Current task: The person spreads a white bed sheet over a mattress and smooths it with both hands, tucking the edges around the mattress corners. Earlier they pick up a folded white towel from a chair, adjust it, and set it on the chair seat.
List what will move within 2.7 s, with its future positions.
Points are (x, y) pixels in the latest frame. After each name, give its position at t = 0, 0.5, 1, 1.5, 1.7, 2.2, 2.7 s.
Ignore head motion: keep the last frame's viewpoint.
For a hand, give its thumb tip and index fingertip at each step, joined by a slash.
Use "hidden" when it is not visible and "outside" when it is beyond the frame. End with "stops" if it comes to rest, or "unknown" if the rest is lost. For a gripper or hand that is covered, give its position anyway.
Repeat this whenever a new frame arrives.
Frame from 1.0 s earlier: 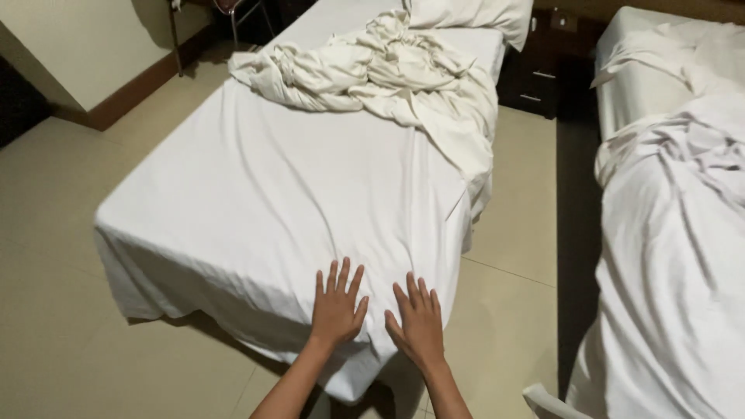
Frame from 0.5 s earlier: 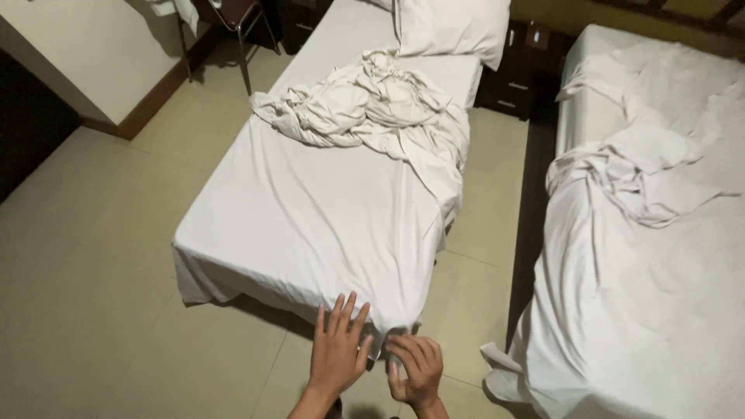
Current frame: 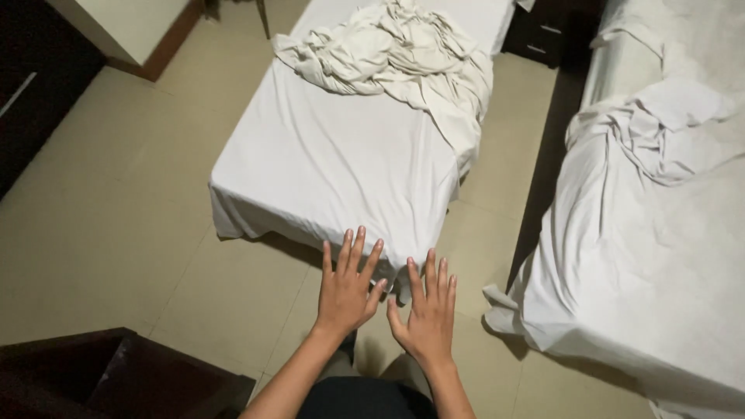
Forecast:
left hand: (385, 280)/(380, 240) (398, 295)/(390, 256) (394, 286)/(394, 246) (398, 286)/(404, 246) (404, 287)/(410, 247) (423, 287)/(432, 247) (459, 250)/(476, 208)
right hand: (393, 299)/(412, 259) (407, 308)/(424, 266) (405, 297)/(426, 259) (409, 300)/(439, 265) (415, 296)/(445, 261) (435, 290)/(466, 254) (484, 261)/(514, 226)

